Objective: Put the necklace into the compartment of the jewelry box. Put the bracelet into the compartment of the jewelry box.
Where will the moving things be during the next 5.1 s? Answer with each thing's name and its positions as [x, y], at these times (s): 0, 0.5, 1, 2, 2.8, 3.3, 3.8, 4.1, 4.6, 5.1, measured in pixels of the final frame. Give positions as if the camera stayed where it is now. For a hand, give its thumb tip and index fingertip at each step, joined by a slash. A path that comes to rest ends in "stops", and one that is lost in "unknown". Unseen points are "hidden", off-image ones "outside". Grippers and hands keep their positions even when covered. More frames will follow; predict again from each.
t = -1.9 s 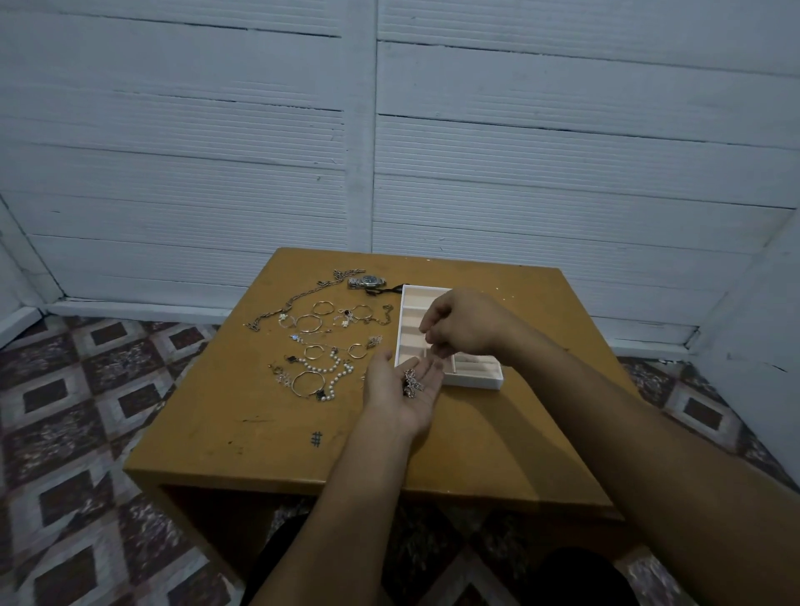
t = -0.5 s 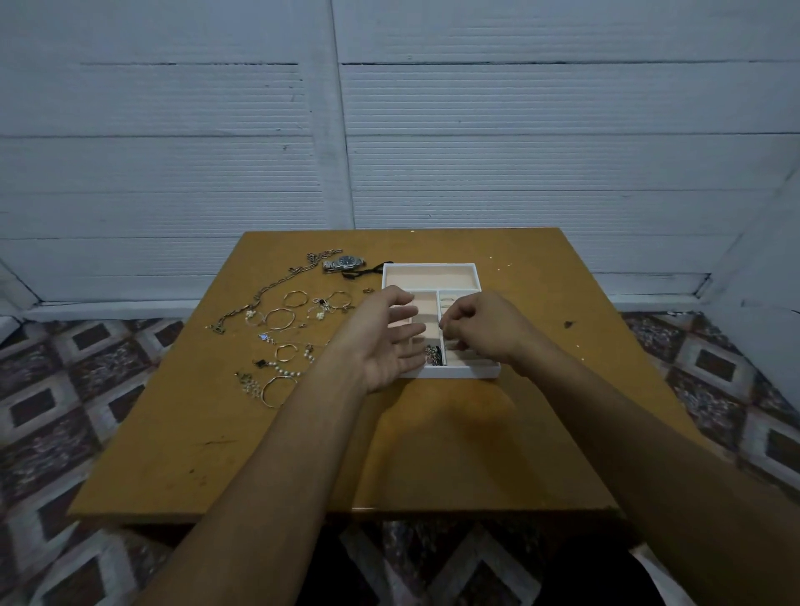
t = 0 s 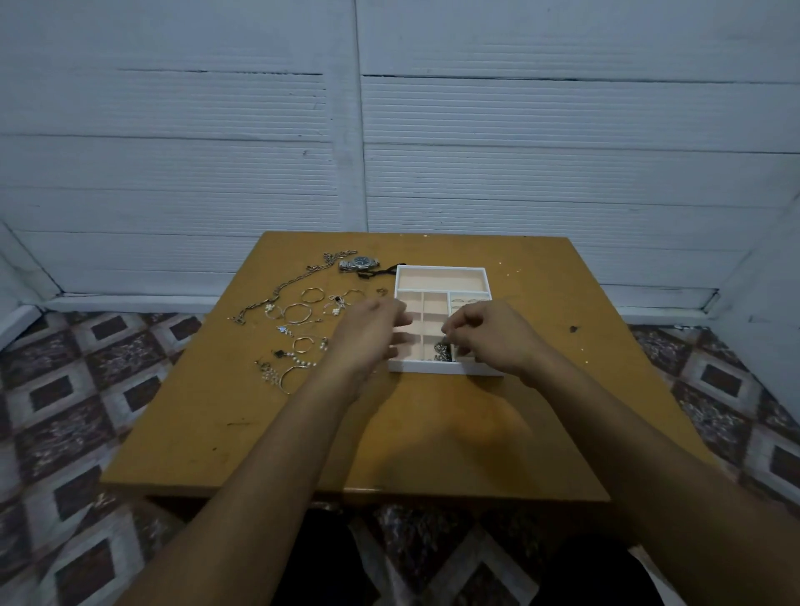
large thin hoop earring: [295, 379] [295, 379] [295, 381] hidden [247, 334] [241, 336] [239, 343] [238, 335] [338, 297] [421, 279]
large thin hoop earring: [298, 312] [298, 312] [298, 312] [298, 312] [298, 312] [292, 317] [295, 315] [290, 300] [390, 252] [467, 277]
left hand: [401, 302]/[410, 310] [295, 369]/[291, 363] [297, 385]/[299, 379] [272, 334]/[274, 337] [230, 322]/[239, 324] [228, 327]/[233, 329] [226, 336]/[232, 337] [222, 328]/[229, 332] [325, 290]/[329, 291] [409, 273]/[414, 276]
right hand: [452, 332]/[443, 336] [367, 370]/[355, 360] [338, 371]/[328, 369] [352, 337]/[340, 341] [298, 311]/[296, 312] [290, 310]/[289, 303] [278, 324]/[289, 301] [282, 289]/[282, 285] [388, 244]/[387, 243] [475, 263]/[470, 263]

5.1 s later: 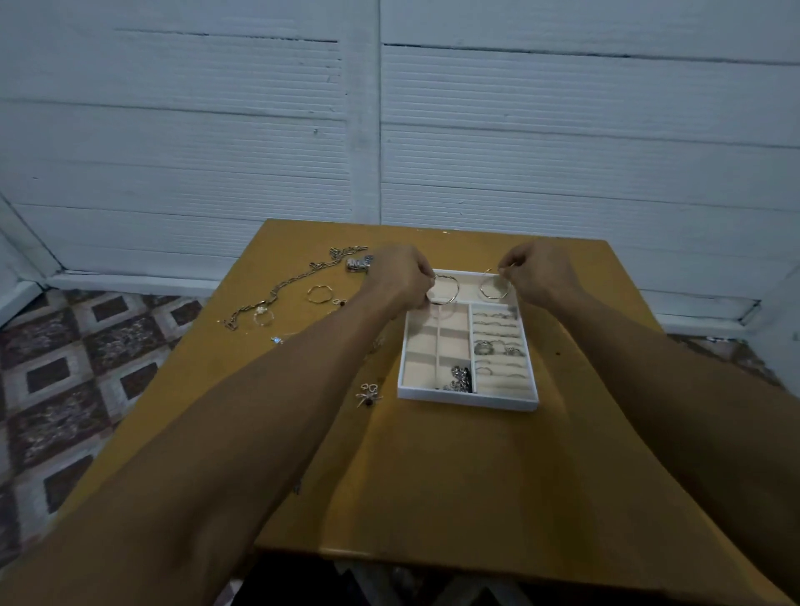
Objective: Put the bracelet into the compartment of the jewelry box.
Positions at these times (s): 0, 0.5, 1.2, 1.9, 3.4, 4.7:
large thin hoop earring: [442, 289] [471, 289] [494, 297] [500, 299] [490, 299] [490, 299]
medium gold hoop earring: [362, 303] [362, 303] [362, 303] [362, 303] [359, 304] [359, 287]
left hand: [429, 280]/[434, 284] [450, 275]/[456, 279] [470, 285]/[475, 288] [486, 292]/[482, 290] [321, 301]/[320, 277] [323, 299]/[319, 277]
right hand: [505, 271]/[499, 270] [505, 284]/[495, 283] [528, 275]/[523, 279] [537, 280]/[532, 279] [356, 298]/[367, 286] [366, 271]/[361, 279]

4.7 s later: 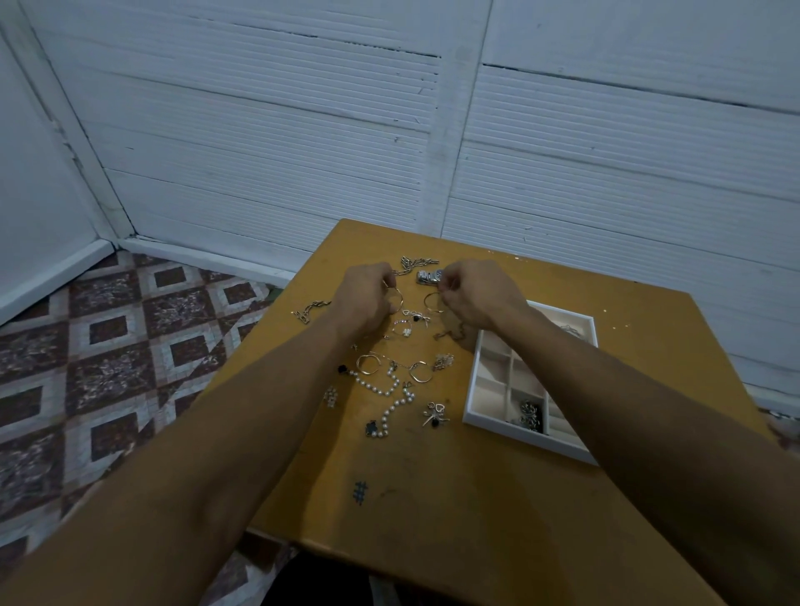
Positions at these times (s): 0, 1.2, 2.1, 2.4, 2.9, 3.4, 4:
medium gold hoop earring: [435, 302] [444, 303] [445, 299] [446, 296] [453, 308] [445, 314] [444, 313]
silver dangle earring with black charm: [416, 317] [432, 316] [433, 309] [442, 315] [447, 330] stops
right hand: [445, 287]/[438, 294] [446, 297]/[445, 297] [450, 293]/[444, 294] [459, 313]/[458, 312] [460, 306]/[452, 306] [446, 311]/[439, 309] [447, 308]/[438, 303]

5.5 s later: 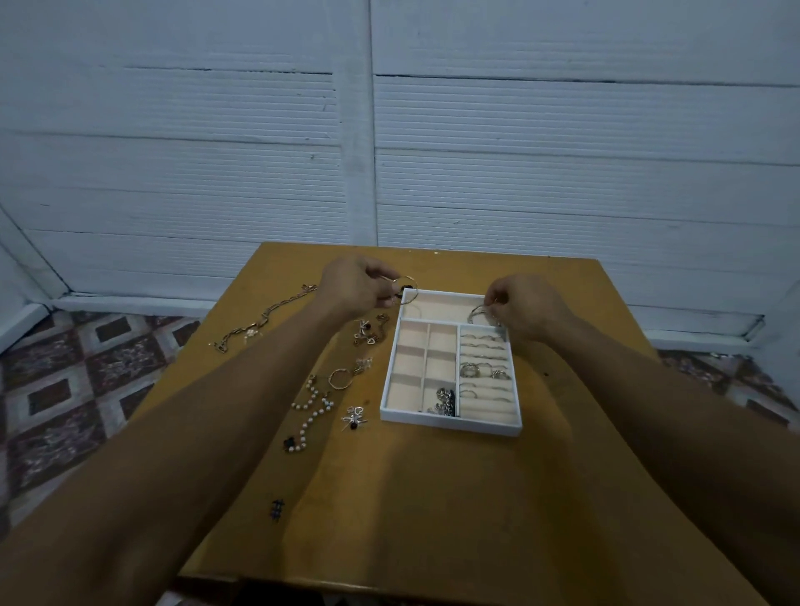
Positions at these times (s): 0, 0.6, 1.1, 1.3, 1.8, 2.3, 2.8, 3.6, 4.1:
medium angular gold hoop earring: [405, 289] [445, 300] [476, 312] [483, 314] hidden hidden hidden hidden hidden
left hand: [391, 289]/[394, 281] [433, 296]/[435, 286] [466, 305]/[468, 303] [473, 306]/[478, 304] [476, 307]/[482, 307] [480, 306]/[484, 304] [355, 304]/[356, 303] [296, 379]/[282, 371] [293, 380]/[282, 367]
right hand: [495, 303]/[487, 305] [498, 324]/[487, 315] [512, 298]/[504, 305] [522, 302]/[514, 305] [528, 306]/[521, 308] [530, 311]/[527, 314] [483, 316]/[474, 306] [329, 383]/[329, 360] [329, 382]/[327, 359]

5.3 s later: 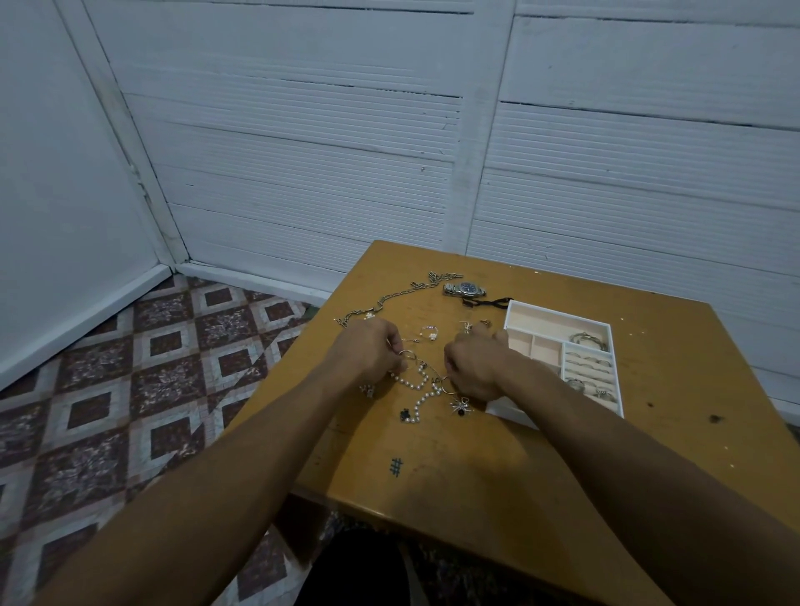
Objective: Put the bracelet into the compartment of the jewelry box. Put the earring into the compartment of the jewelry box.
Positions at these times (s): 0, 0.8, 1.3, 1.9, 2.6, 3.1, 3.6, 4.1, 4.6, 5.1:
small gold hoop earring: [406, 359] [421, 353] [477, 351] [537, 335] [544, 333] [554, 331] [591, 336] [599, 342] hidden hidden
small gold hoop earring: hidden [472, 363] [551, 345] [604, 337] [592, 341] [592, 342] hidden hidden hidden hidden
left hand: [406, 365]/[401, 356] [421, 345]/[415, 345] [474, 343]/[474, 333] [535, 330]/[535, 324] [543, 328]/[542, 325] [553, 322]/[554, 319] [589, 330]/[589, 331] [593, 338]/[592, 338] [595, 334]/[598, 332] [499, 315]/[507, 313]
right hand: [450, 363]/[452, 367] [477, 344]/[472, 350] [557, 328]/[545, 333] [610, 326]/[605, 331] [600, 335]/[590, 337] [601, 328]/[592, 329] [635, 329]/[623, 327] [665, 344]/[649, 338] [663, 349]/[646, 345] [591, 324]/[575, 322]

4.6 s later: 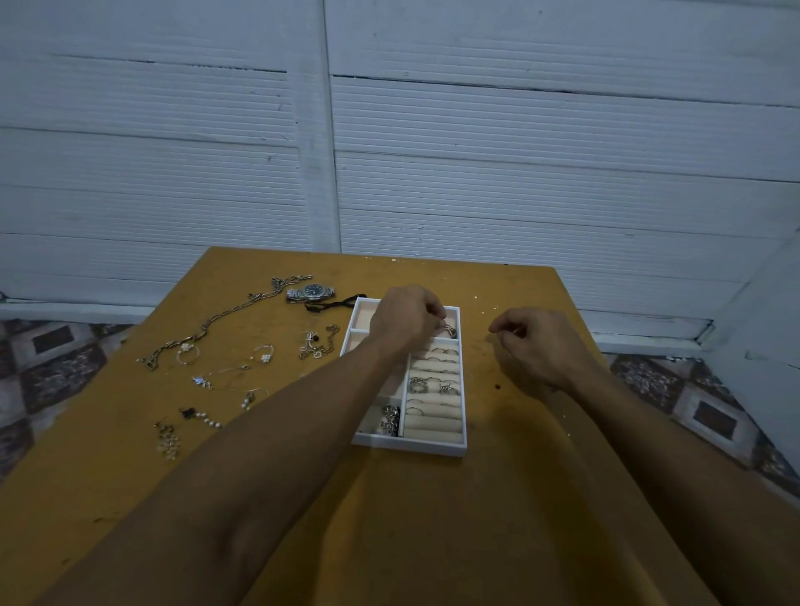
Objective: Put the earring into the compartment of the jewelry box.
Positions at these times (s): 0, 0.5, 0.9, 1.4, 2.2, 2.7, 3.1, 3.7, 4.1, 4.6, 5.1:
thin hoop earring with white flower: [188, 351] [188, 351] [188, 351] [185, 353] [198, 346] [201, 351] [196, 350] [191, 348] [190, 354] [228, 343] [344, 331]
thin hoop earring with white flower: [264, 355] [264, 355] [264, 355] [264, 355] [261, 355] [262, 350] [263, 354] [247, 362] [255, 361] [312, 319] [436, 314]
left hand: [442, 321]/[444, 319] [326, 323]/[337, 318] [143, 343]/[150, 335] [183, 346]/[172, 338] [201, 354]/[191, 333] [202, 351]/[194, 345] [188, 345]/[190, 340] [178, 338]/[184, 333] [175, 347]/[177, 339] [219, 334]/[222, 329] [331, 322]/[336, 321]
right hand: [502, 327]/[489, 324] [424, 316]/[411, 315] [290, 336]/[278, 331] [248, 354]/[259, 340] [257, 359]/[260, 338] [251, 361]/[263, 335] [254, 358]/[263, 338] [241, 359]/[234, 344] [254, 357]/[251, 355] [309, 313]/[308, 300] [440, 309]/[439, 301]

